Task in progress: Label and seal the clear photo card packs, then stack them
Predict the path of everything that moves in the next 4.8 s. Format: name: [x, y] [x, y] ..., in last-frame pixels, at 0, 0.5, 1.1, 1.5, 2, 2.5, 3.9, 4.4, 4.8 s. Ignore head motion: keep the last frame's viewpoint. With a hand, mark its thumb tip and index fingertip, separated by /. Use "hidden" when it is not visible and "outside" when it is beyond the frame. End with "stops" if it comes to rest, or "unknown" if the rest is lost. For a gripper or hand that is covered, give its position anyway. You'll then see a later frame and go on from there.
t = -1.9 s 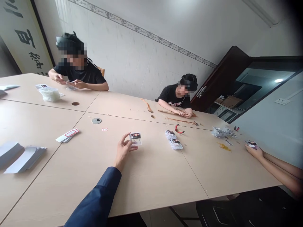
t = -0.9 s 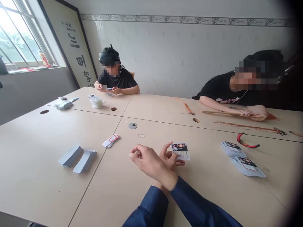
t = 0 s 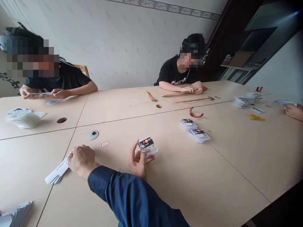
clear plastic pack with photo card: [148, 147] [141, 145] [145, 147] [149, 148] [149, 148] [149, 148] [155, 142] [162, 144] [163, 144]
white label backing strip: [58, 170] [162, 149] [178, 159] [181, 191] stops
left hand: [146, 150]/[136, 140] [145, 149]/[134, 140] [149, 151]/[136, 139] [154, 152]/[139, 140] [155, 152]/[139, 139] [155, 151]/[139, 139] outside [137, 203]/[134, 201] [151, 186]/[148, 186]
right hand: [68, 155]/[72, 157] [149, 133]/[145, 132] [165, 146]/[162, 149] [159, 153]/[160, 157] [158, 152]/[160, 158] [159, 152]/[162, 158] [162, 147]/[164, 154] [164, 150]/[163, 148] [151, 175]/[151, 174]

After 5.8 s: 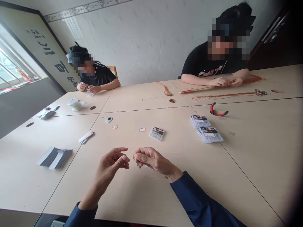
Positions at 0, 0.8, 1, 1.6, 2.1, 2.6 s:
left hand: [128, 155]/[128, 150] [109, 149]/[108, 159] [108, 149]/[107, 158] [120, 153]/[118, 145] [119, 151]/[117, 142] [136, 147]/[136, 145]
right hand: [136, 156]/[139, 163] [139, 148]/[136, 155] [146, 140]/[144, 153] [154, 133]/[152, 148] [157, 131]/[153, 147] [142, 144]/[142, 148]

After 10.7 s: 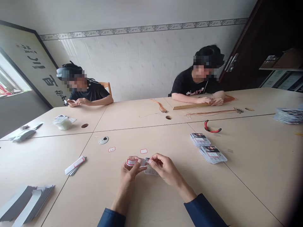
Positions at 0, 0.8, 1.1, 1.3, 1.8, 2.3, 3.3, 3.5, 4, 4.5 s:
white label backing strip: [136, 162] [146, 156] [150, 156] [150, 156] [152, 155] [148, 153] [143, 159] [144, 156] [145, 160] [145, 160]
red-bordered white sticker label: [132, 162] [142, 156] [145, 155] [145, 156] [148, 156] [145, 154] [145, 159] [145, 157] hidden hidden
left hand: [141, 160]/[140, 161] [141, 156]/[143, 155] [139, 155]/[142, 159] [140, 155]/[143, 160] [144, 158]/[145, 163] [142, 157]/[144, 161] [145, 158]/[149, 162] stops
right hand: [149, 160]/[149, 165] [148, 154]/[149, 155] [148, 155]/[148, 158] [148, 155]/[147, 158] [149, 155]/[148, 158] [151, 158]/[152, 155] [149, 160]/[145, 159] [149, 160]/[146, 159] [150, 161]/[147, 163] [150, 162]/[147, 164]

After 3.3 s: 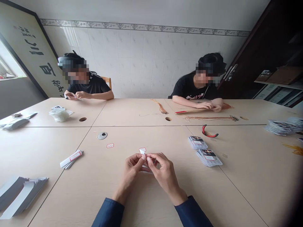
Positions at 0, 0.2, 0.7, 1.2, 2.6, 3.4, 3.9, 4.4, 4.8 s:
red-bordered white sticker label: [145, 156] [145, 155] hidden hidden [146, 158] [147, 157] [148, 157] [150, 155] [155, 154]
left hand: [146, 155]/[150, 159] [146, 155]/[149, 160] [147, 157]/[149, 161] [147, 157]/[149, 161] [148, 157]/[149, 162] [146, 156]/[147, 161] [147, 157]/[147, 162] [144, 155]/[144, 159] [138, 151]/[139, 155]
right hand: [150, 157]/[146, 157] [150, 158]/[147, 156] [150, 159]/[147, 160] [150, 160]/[147, 161] [150, 160]/[148, 163] [149, 158]/[148, 163] [149, 157]/[149, 162] [150, 156]/[150, 161] [154, 152]/[153, 157]

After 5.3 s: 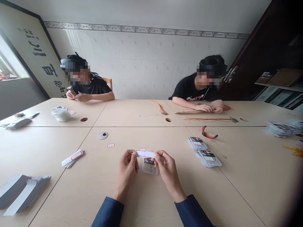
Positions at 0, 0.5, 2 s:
white label backing strip: [145, 154] hidden [98, 147]
red-bordered white sticker label: [155, 154] [156, 150] [146, 161]
left hand: [136, 150]/[137, 156] [112, 151]/[107, 148] [150, 162]/[151, 158]
right hand: [155, 153]/[154, 158] [160, 149]/[157, 154] [148, 157]/[145, 160]

